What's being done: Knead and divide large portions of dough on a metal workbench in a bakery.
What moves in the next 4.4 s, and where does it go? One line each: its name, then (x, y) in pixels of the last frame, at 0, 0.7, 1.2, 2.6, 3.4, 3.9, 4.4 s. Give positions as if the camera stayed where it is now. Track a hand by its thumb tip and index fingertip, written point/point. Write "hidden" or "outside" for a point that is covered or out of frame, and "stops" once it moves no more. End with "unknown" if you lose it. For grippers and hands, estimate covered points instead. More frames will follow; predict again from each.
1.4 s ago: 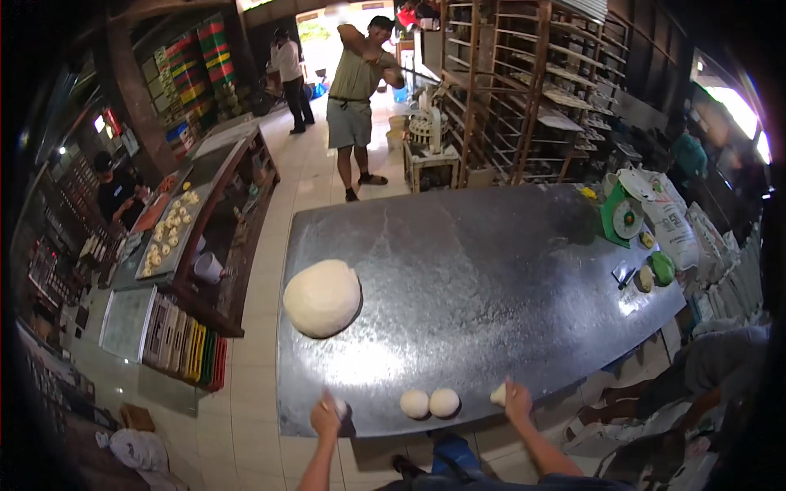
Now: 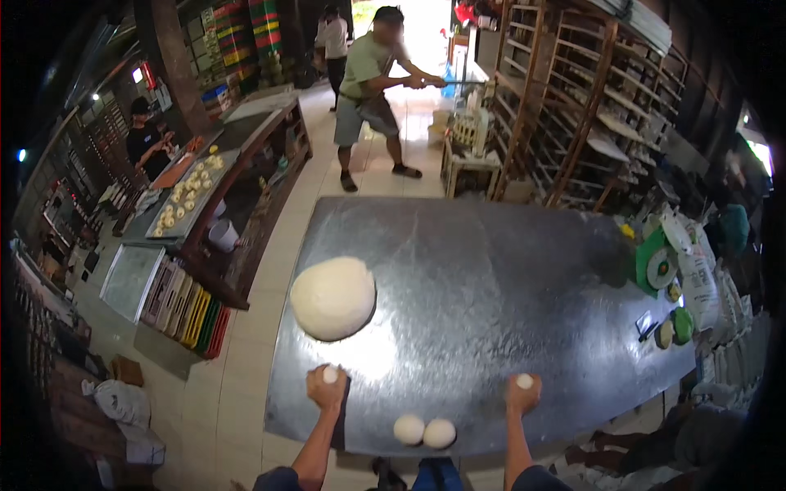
small dough ball: (330, 376) (311, 391) (323, 410) (347, 406) (410, 401) (351, 370) (309, 361)
small dough ball: (524, 382) (536, 414) (506, 430) (510, 426) (442, 406) (389, 372) (336, 362)
small dough ball: (409, 428) (409, 428) (409, 428) (409, 428) (408, 432) (358, 409) (311, 389)
small dough ball: (440, 432) (440, 432) (440, 432) (440, 432) (440, 432) (388, 407) (336, 388)
left hand: (338, 369)/(328, 368) (315, 383)/(304, 379) (330, 407)/(315, 393) (360, 410)/(333, 394) (405, 417)/(385, 401) (349, 370)/(337, 368) (262, 439)/(253, 438)
right hand: (516, 377)/(529, 378) (539, 403)/(546, 401) (509, 420)/(517, 409) (502, 431)/(526, 418) (457, 425)/(475, 417) (389, 371)/(397, 360) (377, 285)/(388, 281)

